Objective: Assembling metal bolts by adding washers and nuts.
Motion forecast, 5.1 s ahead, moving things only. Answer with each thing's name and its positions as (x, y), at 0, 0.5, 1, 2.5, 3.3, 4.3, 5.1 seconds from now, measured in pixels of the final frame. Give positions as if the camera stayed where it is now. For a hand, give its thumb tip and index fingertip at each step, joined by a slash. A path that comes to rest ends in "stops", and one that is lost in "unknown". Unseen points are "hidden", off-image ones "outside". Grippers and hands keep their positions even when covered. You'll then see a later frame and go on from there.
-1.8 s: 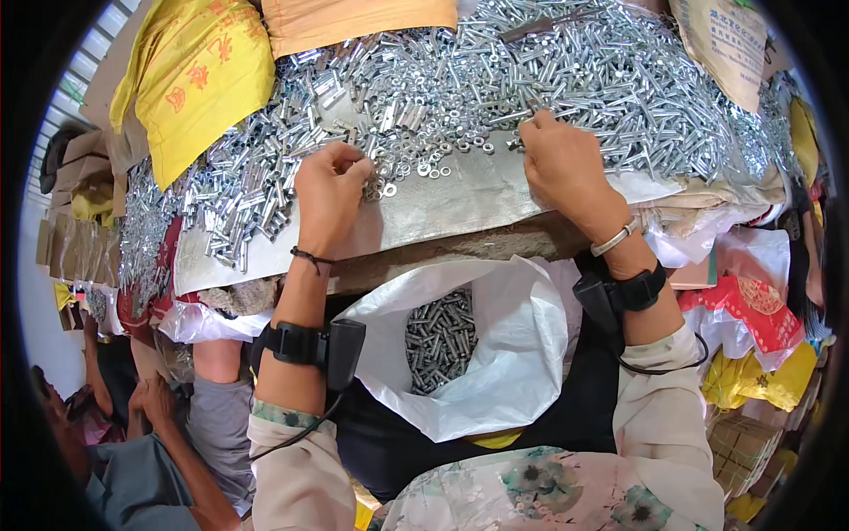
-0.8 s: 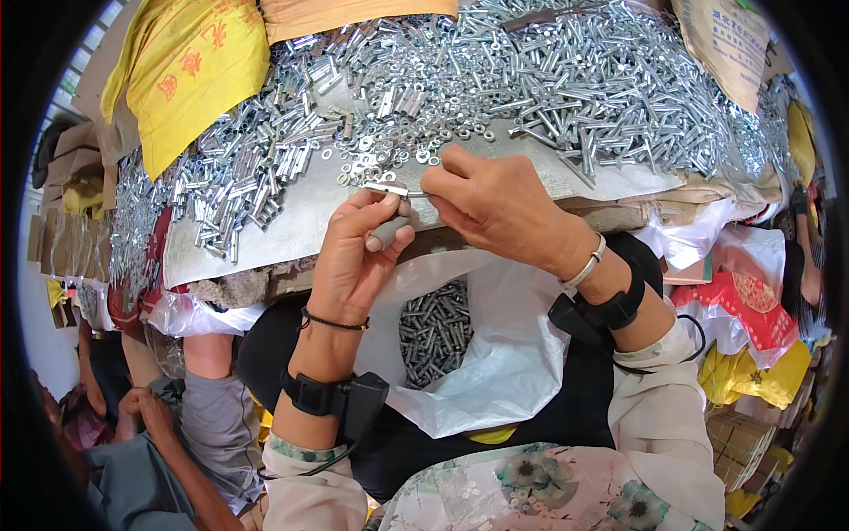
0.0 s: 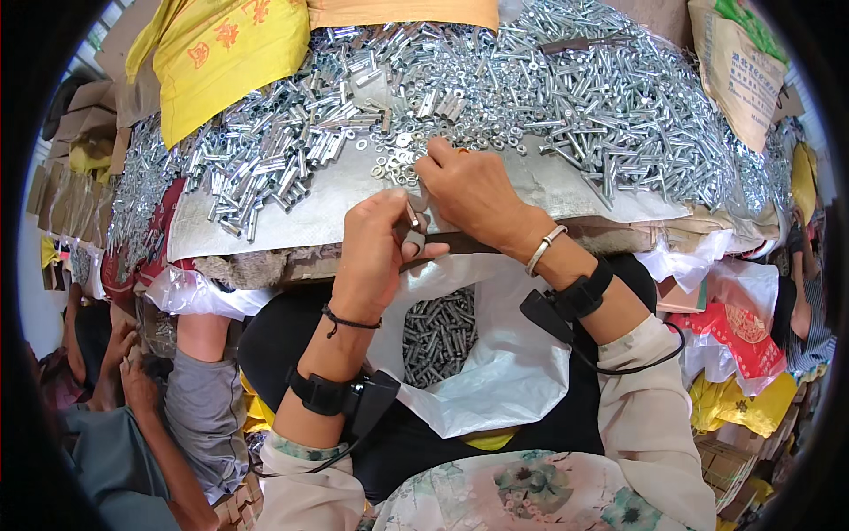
metal anchor sleeve: (414, 220) (438, 216) (438, 212) (446, 226) (434, 286) (434, 286) hidden
steel bolt: (411, 215) (441, 202) (440, 198) (450, 214) (436, 286) (436, 286) hidden
flat steel washer: hidden (442, 196) (441, 193) (453, 209) (448, 297) hidden hidden
small hex nut: hidden hidden hidden (456, 203) (452, 300) hidden hidden
metal anchor sleeve: hidden hidden hidden hidden hidden (381, 184) (430, 201)
steel bolt: hidden hidden hidden hidden (543, 128) hidden (490, 187)
left hand: (410, 196)/(426, 206) (446, 204)/(448, 214) (447, 200)/(449, 210) (457, 215)/(457, 214) (350, 172)/(338, 163) (374, 196)/(372, 198) (426, 195)/(431, 202)
right hand: (431, 179)/(433, 175) (483, 201)/(481, 189) (471, 176)/(471, 169) (471, 191)/(469, 184) (559, 159)/(555, 144) (471, 283)/(475, 277) (491, 183)/(483, 180)

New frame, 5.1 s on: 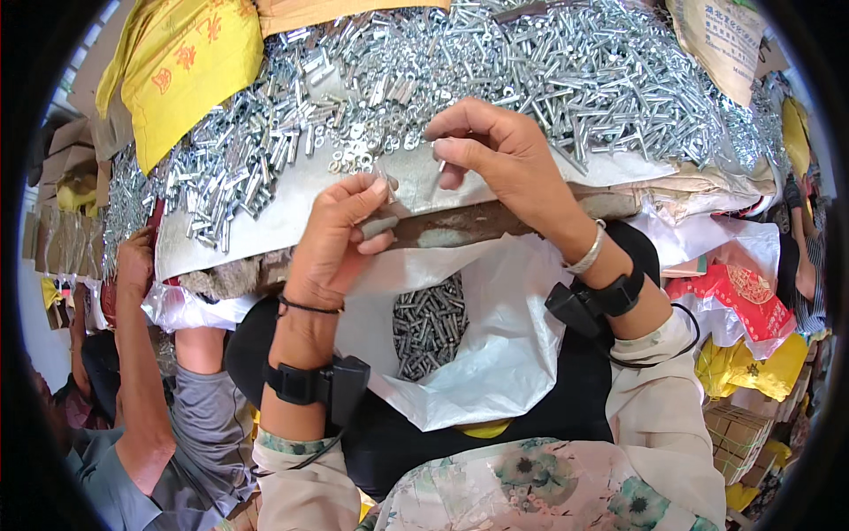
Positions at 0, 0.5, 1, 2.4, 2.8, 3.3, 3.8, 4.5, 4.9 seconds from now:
metal anchor sleeve: (385, 186) (383, 170) (402, 178) (381, 207) (415, 197) (399, 197) (415, 197) (412, 194) (417, 201)
steel bolt: (442, 162) (415, 164) (416, 179) (381, 204) (417, 182) (401, 182) (418, 180) (415, 178) (421, 188)
flat steel washer: hidden hidden hidden hidden (424, 176) (402, 171) (418, 176) (415, 170) (422, 183)
small hex nut: hidden hidden hidden hidden hidden hidden hidden (410, 154) (425, 174)
left hand: (379, 181)/(386, 187) (380, 172)/(390, 172) (394, 176)/(403, 177) (370, 177)/(389, 186) (418, 185)/(429, 198) (408, 177)/(411, 186) (423, 182)/(424, 189) (420, 177)/(421, 184) (420, 190)/(424, 194)
right hand: (441, 158)/(434, 156) (432, 145)/(436, 141) (429, 167)/(425, 160) (411, 149)/(412, 144) (430, 158)/(429, 152) (439, 156)/(436, 149) (433, 178)/(424, 162) (429, 159)/(425, 150) (436, 171)/(428, 168)

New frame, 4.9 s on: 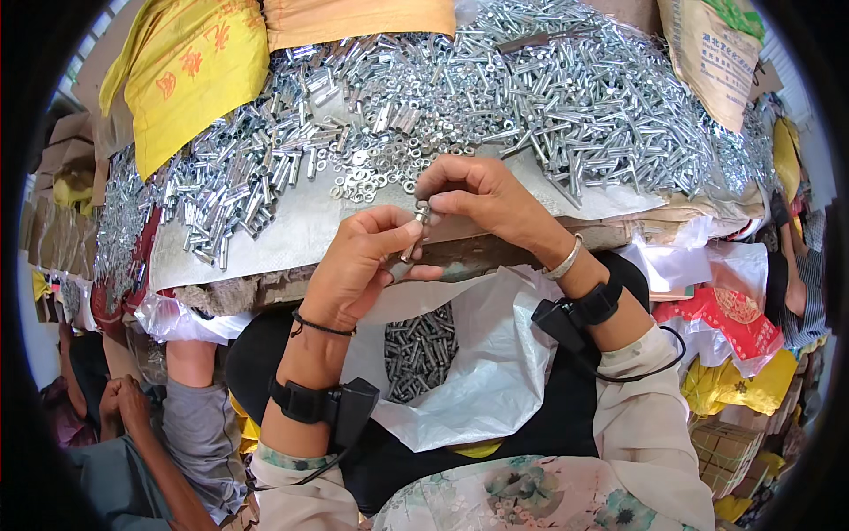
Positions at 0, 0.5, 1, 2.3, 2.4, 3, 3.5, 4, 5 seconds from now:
metal anchor sleeve: (415, 234) (402, 221) (389, 208) (428, 219) (427, 220) (419, 226) hidden hidden hidden
steel bolt: (419, 220) (404, 209) (389, 198) (432, 206) (431, 205) (424, 214) hidden hidden hidden
flat steel washer: (421, 216) hidden hidden (434, 201) (432, 201) (425, 211) hidden hidden hidden
small hex nut: (423, 207) hidden hidden (436, 187) (433, 191) (428, 200) hidden hidden hidden
left hand: (418, 223)/(422, 226) (410, 210)/(410, 209) (392, 186)/(394, 193) (433, 208)/(435, 213) (430, 209)/(435, 213) (426, 222)/(424, 227) (413, 211)/(410, 213) (426, 281)/(421, 274) (342, 128)/(332, 121)
right hand: (434, 204)/(427, 201) (393, 279)/(385, 227) (427, 202)/(418, 179) (446, 186)/(443, 185) (447, 189)/(441, 187) (439, 197)/(432, 196) (409, 255)/(400, 212) (492, 168)/(487, 147) (498, 167)/(495, 158)

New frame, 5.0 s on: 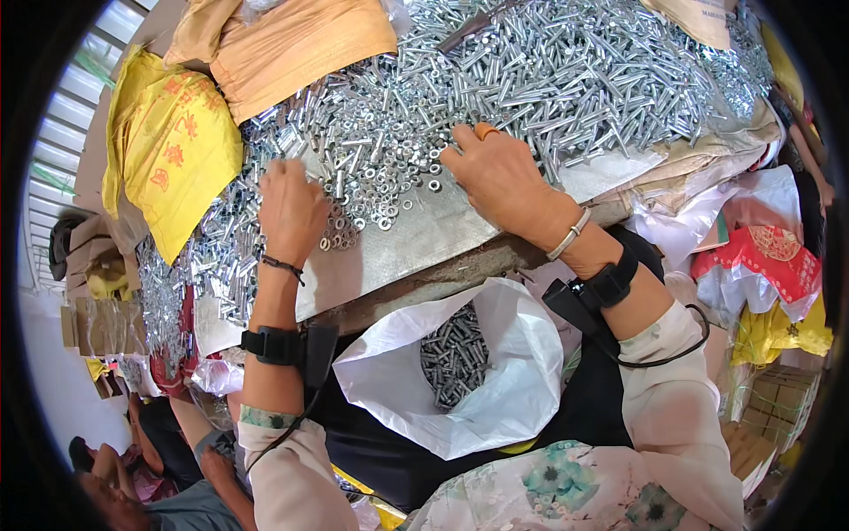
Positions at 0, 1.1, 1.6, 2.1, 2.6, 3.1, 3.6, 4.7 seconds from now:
metal anchor sleeve: hidden hidden hidden (291, 176) (316, 244) (360, 246) (388, 249) (368, 262)
steel bolt: hidden hidden hidden hidden hidden (393, 241) (402, 231) (359, 253)
left hand: (315, 182)/(305, 177) (339, 163)/(325, 159) (346, 176)/(331, 171) (312, 209)/(303, 209) (308, 238)/(308, 238) (364, 251)/(366, 248) (387, 259)/(391, 249) (356, 248)/(375, 252)
right hand: (469, 174)/(461, 167) (467, 176)/(460, 172) (467, 175)/(462, 173) (465, 176)/(459, 174) (453, 183)/(447, 179) (413, 246)/(405, 236) (430, 236)/(426, 232) (404, 222)/(401, 219)

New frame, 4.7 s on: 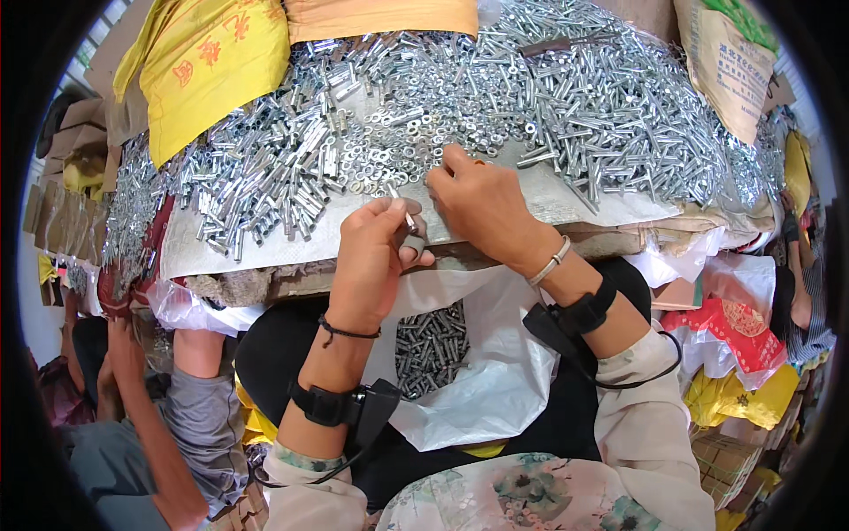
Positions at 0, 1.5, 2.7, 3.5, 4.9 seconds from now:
metal anchor sleeve: (407, 216) (435, 219) (437, 242) (441, 247) (442, 240)
steel bolt: (401, 204) (437, 208) (443, 232) stops
flat steel washer: hidden (440, 200) (448, 225) stops
left hand: (401, 198)/(418, 209) (442, 214)/(444, 219) (444, 231)/(447, 231) (446, 236)/(453, 238) (445, 235)/(446, 239)
right hand: (448, 192)/(447, 187) (496, 189)/(490, 174) (461, 213)/(452, 208) (473, 221)/(457, 212) (468, 216)/(456, 213)

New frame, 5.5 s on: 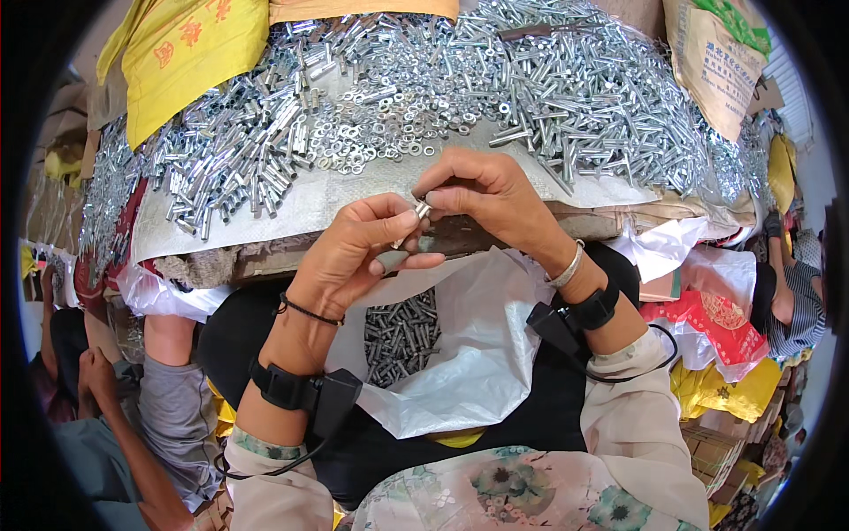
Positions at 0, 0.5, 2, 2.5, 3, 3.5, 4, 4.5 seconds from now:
metal anchor sleeve: (410, 226) (410, 222) (411, 205) (425, 332) hidden hidden hidden hidden
steel bolt: (417, 216) (419, 211) (414, 196) (428, 333) hidden hidden hidden hidden
flat steel washer: (422, 211) (422, 205) (417, 190) (443, 343) hidden hidden hidden hidden
small hex nut: (426, 204) (429, 194) (419, 184) (447, 346) hidden hidden hidden hidden
metal anchor sleeve: hidden hidden hidden hidden hidden (339, 164) (381, 174) (409, 192)
steel bolt: hidden hidden hidden hidden hidden (401, 129) (423, 154) (434, 156)
left hand: (412, 212)/(417, 216) (412, 210)/(413, 217) (414, 209)/(413, 211) (394, 263)/(391, 258) (279, 182)/(271, 184) (339, 162)/(350, 170) (383, 174)/(394, 165) (405, 199)/(419, 191)
right hand: (437, 196)/(423, 193) (436, 194)/(429, 189) (420, 198)/(411, 184) (389, 227)/(379, 195) (311, 154)/(304, 142) (407, 127)/(402, 108) (430, 151)/(424, 133) (447, 148)/(438, 134)

